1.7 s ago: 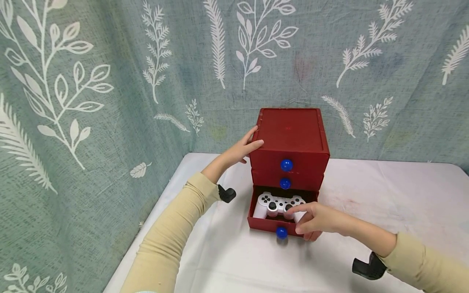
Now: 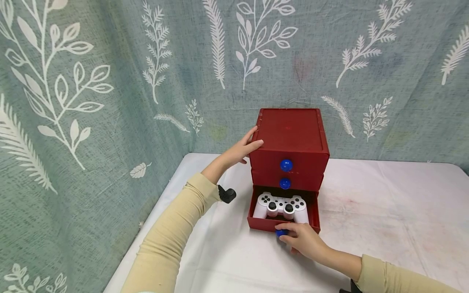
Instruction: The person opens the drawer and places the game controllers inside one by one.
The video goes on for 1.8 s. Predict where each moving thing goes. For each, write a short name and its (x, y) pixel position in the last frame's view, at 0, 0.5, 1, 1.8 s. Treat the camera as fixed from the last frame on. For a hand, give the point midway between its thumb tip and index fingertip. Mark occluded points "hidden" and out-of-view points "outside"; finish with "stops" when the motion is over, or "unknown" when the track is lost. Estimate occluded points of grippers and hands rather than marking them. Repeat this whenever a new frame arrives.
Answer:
red drawer with blue knob: (284, 225) (284, 221) (284, 210) (284, 196)
white game controller: (281, 206) (282, 203) (282, 194) hidden
right hand: (267, 234) (269, 229) (270, 217) (270, 203)

